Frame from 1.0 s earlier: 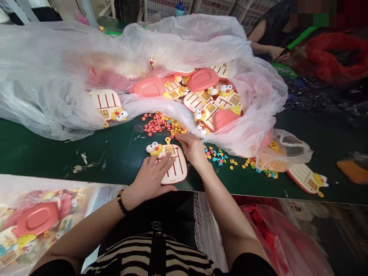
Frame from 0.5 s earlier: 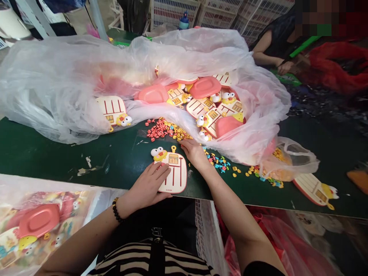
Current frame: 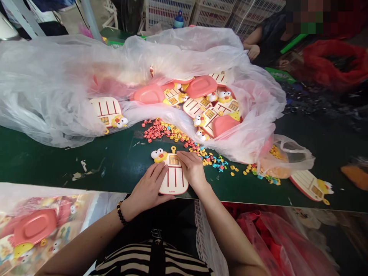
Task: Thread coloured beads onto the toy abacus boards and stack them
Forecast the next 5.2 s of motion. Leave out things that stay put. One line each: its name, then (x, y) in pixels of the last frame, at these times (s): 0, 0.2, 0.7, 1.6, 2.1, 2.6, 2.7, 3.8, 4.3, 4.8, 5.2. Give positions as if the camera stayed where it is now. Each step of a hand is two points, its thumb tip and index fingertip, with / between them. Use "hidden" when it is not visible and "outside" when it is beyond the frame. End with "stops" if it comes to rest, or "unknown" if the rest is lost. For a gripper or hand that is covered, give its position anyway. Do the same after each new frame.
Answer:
bunch of mostly yellow beads: (174, 133) (174, 133) (174, 133) (174, 133) (174, 133) (174, 133) (174, 133) (169, 129) (184, 147) stops
left hand: (174, 197)/(169, 168) (174, 196)/(168, 171) (171, 197)/(167, 180) (188, 190)/(188, 170) (176, 184)/(169, 165) (169, 184)/(162, 172) (165, 182)/(160, 168) (175, 191)/(168, 169) (174, 191)/(168, 171) (173, 195)/(169, 174) (173, 194)/(169, 174)
right hand: (179, 158)/(174, 154) (183, 161)/(176, 155) (181, 169)/(174, 164) (195, 165)/(191, 160) (181, 164)/(176, 155) (172, 169)/(166, 166) (160, 164)/(154, 161) (168, 136)/(170, 127) (189, 147)/(187, 139) (179, 147)/(175, 147) (186, 148)/(182, 146)

